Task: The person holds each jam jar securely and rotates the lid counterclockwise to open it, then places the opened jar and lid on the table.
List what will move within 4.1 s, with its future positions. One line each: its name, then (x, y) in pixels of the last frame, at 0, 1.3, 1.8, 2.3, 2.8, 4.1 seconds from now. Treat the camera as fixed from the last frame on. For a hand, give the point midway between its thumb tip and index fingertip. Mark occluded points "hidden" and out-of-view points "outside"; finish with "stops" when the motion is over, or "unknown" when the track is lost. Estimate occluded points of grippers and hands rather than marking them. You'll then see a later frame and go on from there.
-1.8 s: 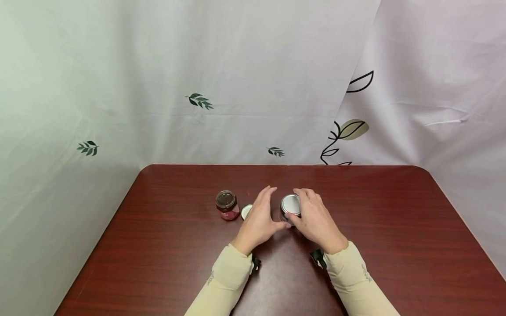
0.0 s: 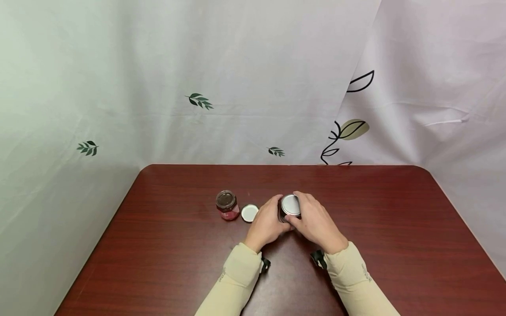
left hand: (285, 212) (284, 210) (285, 208) (284, 206) (285, 204) (290, 202)

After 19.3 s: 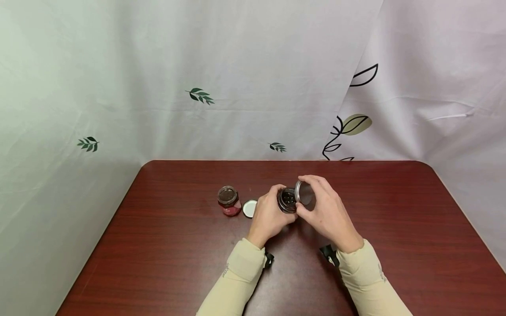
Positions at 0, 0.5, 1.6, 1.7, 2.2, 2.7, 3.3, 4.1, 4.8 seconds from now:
silver metal jar lid: (305, 194) (307, 193) (312, 192) (312, 191) (314, 192) (316, 192) (316, 193) (315, 196) (313, 202)
right hand: (297, 192) (300, 191) (307, 191) (307, 190) (310, 190) (312, 192) (312, 194) (313, 196) (310, 201)

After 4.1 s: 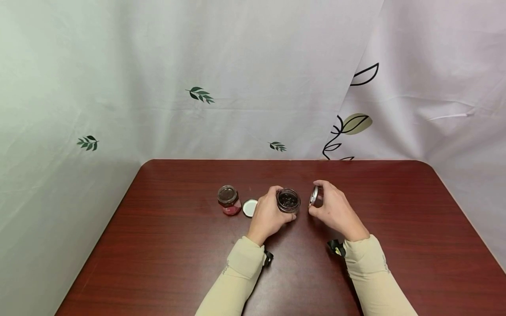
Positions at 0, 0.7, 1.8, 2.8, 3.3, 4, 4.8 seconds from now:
silver metal jar lid: (315, 196) (313, 201) (312, 205) (311, 208) (311, 209) (310, 209) hidden
right hand: (313, 196) (310, 200) (310, 205) (311, 209) stops

